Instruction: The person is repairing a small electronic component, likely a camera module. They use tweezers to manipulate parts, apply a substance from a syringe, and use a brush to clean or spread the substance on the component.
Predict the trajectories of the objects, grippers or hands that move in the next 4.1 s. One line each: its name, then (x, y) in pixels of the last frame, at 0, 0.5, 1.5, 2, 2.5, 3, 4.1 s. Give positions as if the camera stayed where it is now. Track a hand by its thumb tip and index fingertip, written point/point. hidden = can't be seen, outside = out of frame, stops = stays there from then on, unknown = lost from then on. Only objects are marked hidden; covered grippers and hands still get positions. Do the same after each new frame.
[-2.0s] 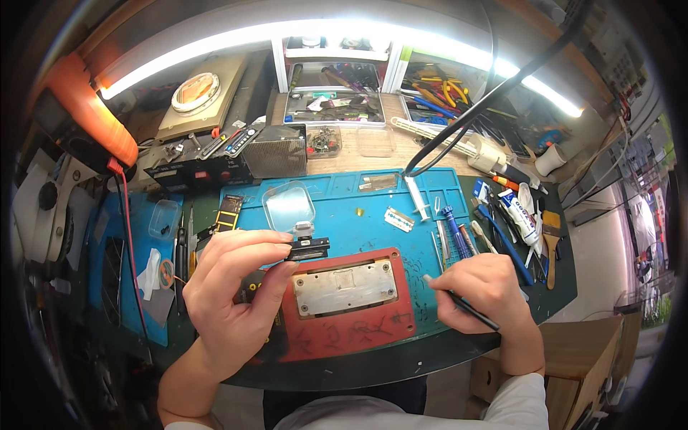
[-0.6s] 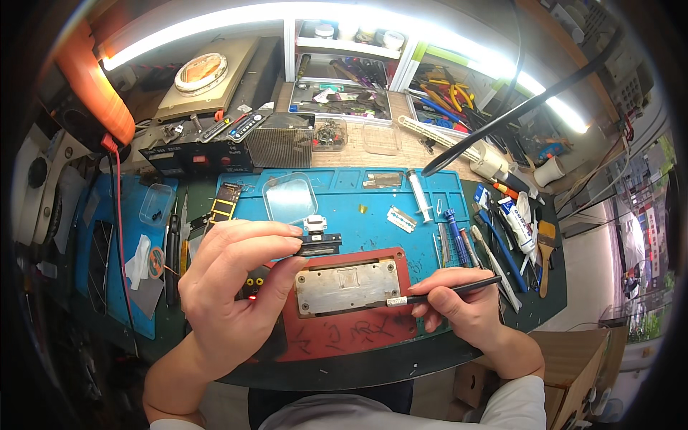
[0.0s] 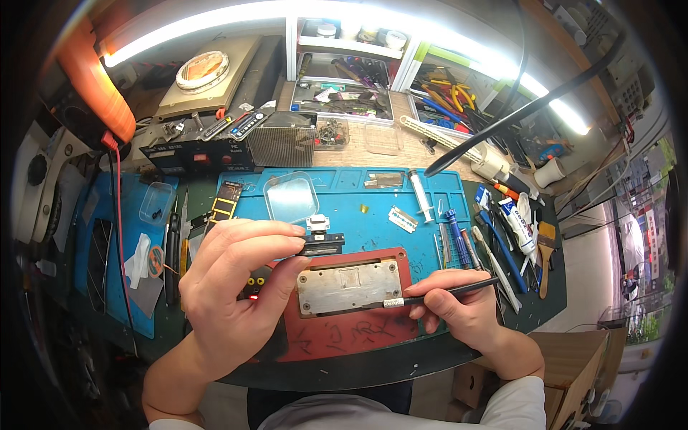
small black circuit board with silver connector: (319, 242) (321, 242) (312, 230) (307, 229) (304, 240) stops
black-handled craft knife with white collar: (436, 295) (434, 295) (416, 318) (441, 305) (453, 296) (440, 315) (431, 316)
left hand: (299, 259)/(294, 245) (299, 259)/(294, 244) (293, 251)/(284, 235) (288, 249)/(276, 234) (288, 259)/(279, 243) stops
right hand: (424, 296)/(408, 291) (422, 300)/(406, 292) (426, 339)/(407, 312) (455, 312)/(442, 304) (469, 297)/(450, 295) (436, 321)/(431, 312) (428, 321)/(421, 310)

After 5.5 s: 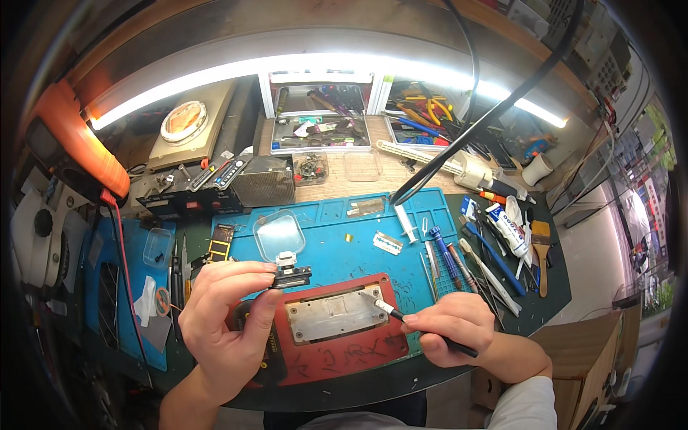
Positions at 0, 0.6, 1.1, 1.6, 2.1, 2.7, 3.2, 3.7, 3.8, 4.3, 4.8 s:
black-handled craft knife with white collar: (419, 325) (421, 325) (439, 324) (433, 326) (433, 326) (435, 298) (455, 292) (446, 291) (442, 292) (436, 291) (441, 284)
right hand: (417, 333)/(409, 321) (418, 329)/(410, 321) (433, 324)/(424, 318) (430, 324)/(420, 320) (429, 325)/(419, 319) (430, 297)/(423, 287) (462, 270)/(438, 291) (449, 273)/(431, 294) (444, 275)/(424, 292) (439, 274)/(418, 291) (450, 266)/(425, 282)

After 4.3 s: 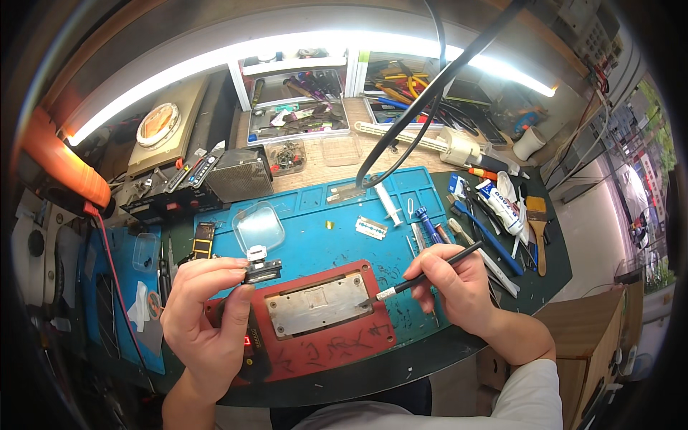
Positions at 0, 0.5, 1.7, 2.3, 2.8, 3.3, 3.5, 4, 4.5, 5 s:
small black circuit board with silver connector: (260, 270) (261, 270) (262, 266) (268, 267) (259, 263) (259, 263) (260, 262) (264, 261) (266, 258) (283, 273)
black-handled craft knife with white collar: (424, 276) (428, 269) (387, 229) (393, 238) stops
metal tweezers: (420, 273) (420, 273) (420, 273) (420, 273) (420, 273) (425, 248) (426, 251) (440, 253) (453, 227) (441, 229)
right hand: (426, 258)/(405, 277) (437, 249)/(411, 267) (387, 262)/(388, 231) (413, 220)/(414, 215) (420, 255)/(420, 219) (445, 266)/(427, 229) (437, 263)/(420, 241) (425, 265)/(407, 239) (449, 211)/(432, 225) (435, 214)/(418, 228)

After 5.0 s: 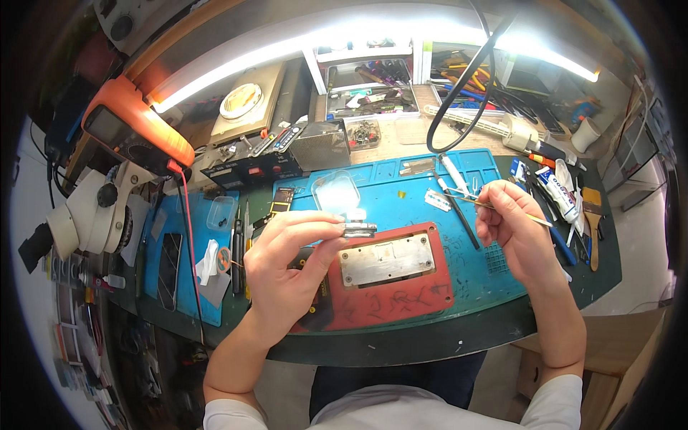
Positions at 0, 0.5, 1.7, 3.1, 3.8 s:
small black circuit board with silver connector: (357, 228) (361, 233) (299, 191) (306, 197) (324, 196)
metal tweezers: (502, 210) (503, 211) (507, 201) stops
left hand: (342, 242)/(337, 229) (344, 244)/(338, 232) (285, 207)/(282, 195) (290, 212)/(287, 201) (308, 213)/(304, 202)
right hand: (495, 189)/(480, 201) (493, 189)/(472, 196) (497, 190)/(480, 191) (499, 196)/(484, 193) (507, 192)/(492, 190)

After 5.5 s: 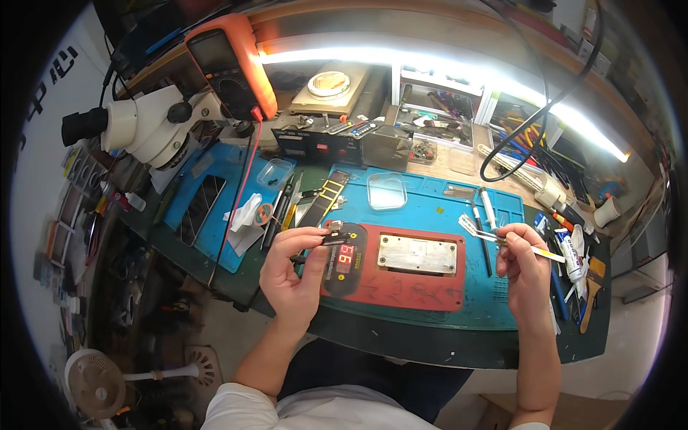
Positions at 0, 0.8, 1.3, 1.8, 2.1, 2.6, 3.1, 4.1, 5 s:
small black circuit board with silver connector: (334, 235) (339, 237) (339, 236) (342, 237) (343, 238) (348, 243) (381, 270) (342, 248) (357, 251)

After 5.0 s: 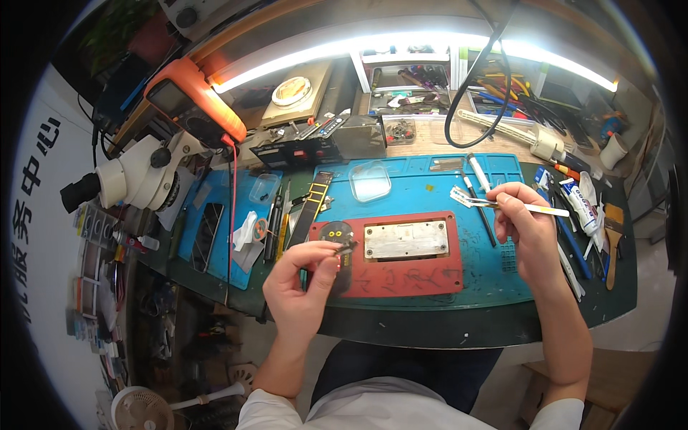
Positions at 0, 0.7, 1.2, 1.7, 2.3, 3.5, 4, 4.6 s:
small black circuit board with silver connector: (344, 248) (361, 261) (372, 270) (380, 278) (403, 274) (405, 274) (403, 275) (409, 285)
metal tweezers: (517, 206) (516, 208) (519, 207) (518, 211) (450, 316) (453, 315) (450, 320) (465, 327)
left hand: (332, 256)/(328, 253) (351, 272)/(344, 264) (360, 281)/(354, 274) (365, 287)/(363, 284) (388, 286)/(387, 280) (378, 292)/(388, 284) (372, 295)/(390, 282) (387, 290)/(395, 283)
right hand: (501, 195)/(488, 199) (498, 197)/(485, 200) (499, 197)/(486, 200) (506, 196)/(489, 205) (417, 289)/(420, 273) (422, 288)/(424, 273) (423, 289)/(421, 278) (423, 301)/(424, 279)

